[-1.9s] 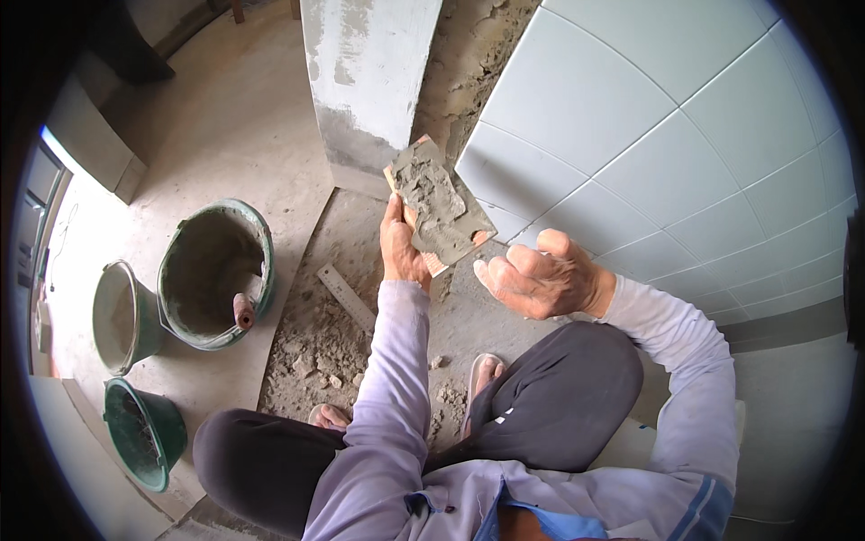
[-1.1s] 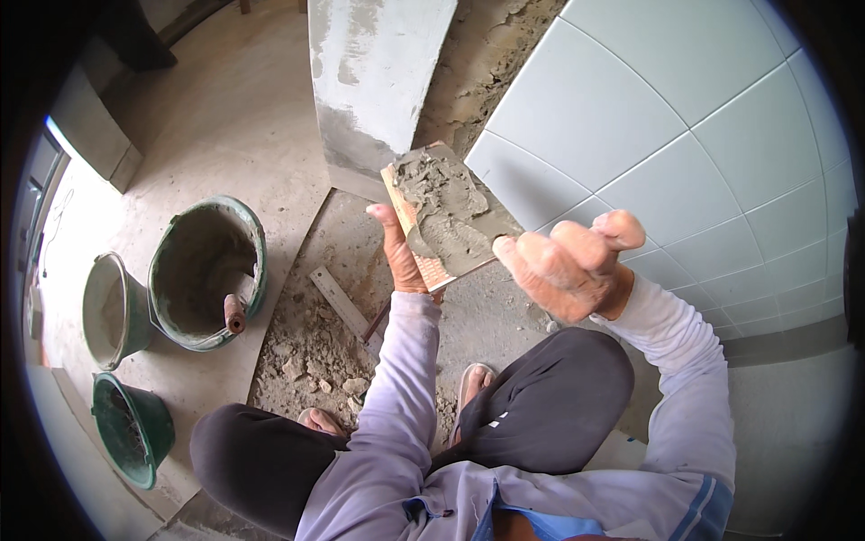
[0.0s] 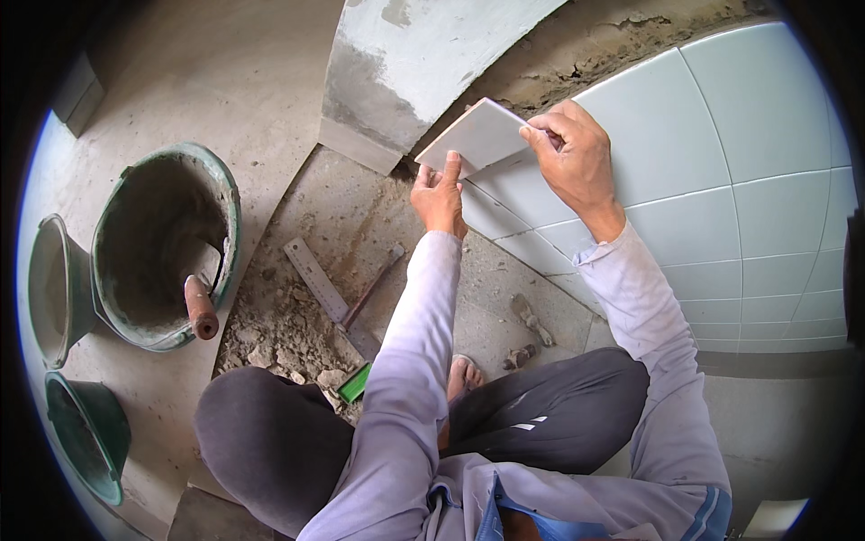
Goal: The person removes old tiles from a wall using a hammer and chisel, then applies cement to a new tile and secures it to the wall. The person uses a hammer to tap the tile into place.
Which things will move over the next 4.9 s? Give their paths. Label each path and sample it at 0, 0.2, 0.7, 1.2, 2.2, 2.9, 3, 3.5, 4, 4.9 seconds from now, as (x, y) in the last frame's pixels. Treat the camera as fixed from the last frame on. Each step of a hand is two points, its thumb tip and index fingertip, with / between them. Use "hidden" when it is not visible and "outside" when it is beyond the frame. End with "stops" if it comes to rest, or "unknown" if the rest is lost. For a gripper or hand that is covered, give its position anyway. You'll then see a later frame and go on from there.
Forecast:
small white ceramic tile with mortar backing: (476, 139) (471, 134) (468, 131) (471, 128) (452, 133) (451, 140) (452, 141) (416, 123) (423, 94) (440, 117)
hammer with wooden handle: (519, 360) (519, 360) (519, 360) (519, 360) (519, 360) (519, 360) (519, 360) (519, 360) (519, 360) (539, 362)
left hand: (455, 154)/(435, 158) (451, 150)/(428, 157) (451, 147)/(427, 157) (451, 147)/(426, 164) (469, 127)/(422, 152) (459, 132)/(420, 154) (461, 133)/(420, 155) (447, 123)/(430, 124) (433, 125)/(412, 140) (451, 133)/(414, 155)
right hand: (530, 130)/(537, 132) (525, 124)/(532, 126) (521, 114)/(529, 117) (520, 110)/(532, 119) (523, 86)/(523, 86) (525, 87)/(523, 87) (523, 88)/(520, 87) (552, 228)/(548, 218) (504, 405)/(504, 403) (541, 380)/(545, 368)

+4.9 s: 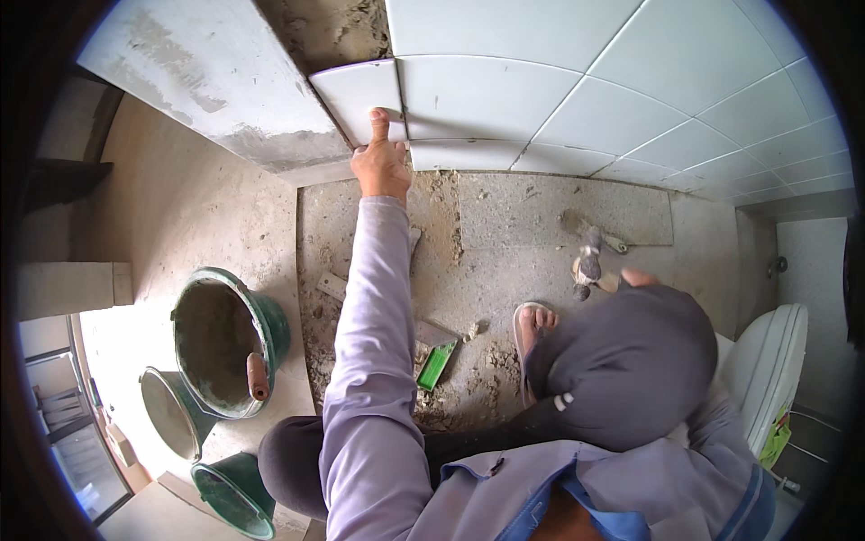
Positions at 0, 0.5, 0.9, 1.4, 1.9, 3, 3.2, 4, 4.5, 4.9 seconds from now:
small white ceramic tile with mortar backing: (362, 101) (370, 100) (364, 101) (363, 98) (360, 98) (362, 100) (359, 96) (342, 97) (351, 94) (355, 95)
hammer with wooden handle: (608, 280) (431, 267) (408, 253) (400, 241) (400, 246) (405, 252) (410, 249) (390, 249) (385, 252) (382, 262)
left hand: (374, 112)/(373, 144) (384, 114)/(375, 137) (382, 134)/(375, 138) (380, 134)/(372, 142) (382, 127)/(369, 133) (379, 142)/(372, 140) (370, 144)/(371, 141) (384, 134)/(379, 146) (386, 133)/(358, 137) (376, 121)/(368, 141)
right hand: (616, 301)/(617, 285) (426, 326)/(436, 326) (409, 304)/(423, 294) (407, 292)/(411, 283) (405, 291)/(409, 281) (403, 298)/(412, 286) (402, 293)/(412, 282) (394, 291)/(402, 279) (398, 299)/(405, 288) (393, 299)/(401, 288)

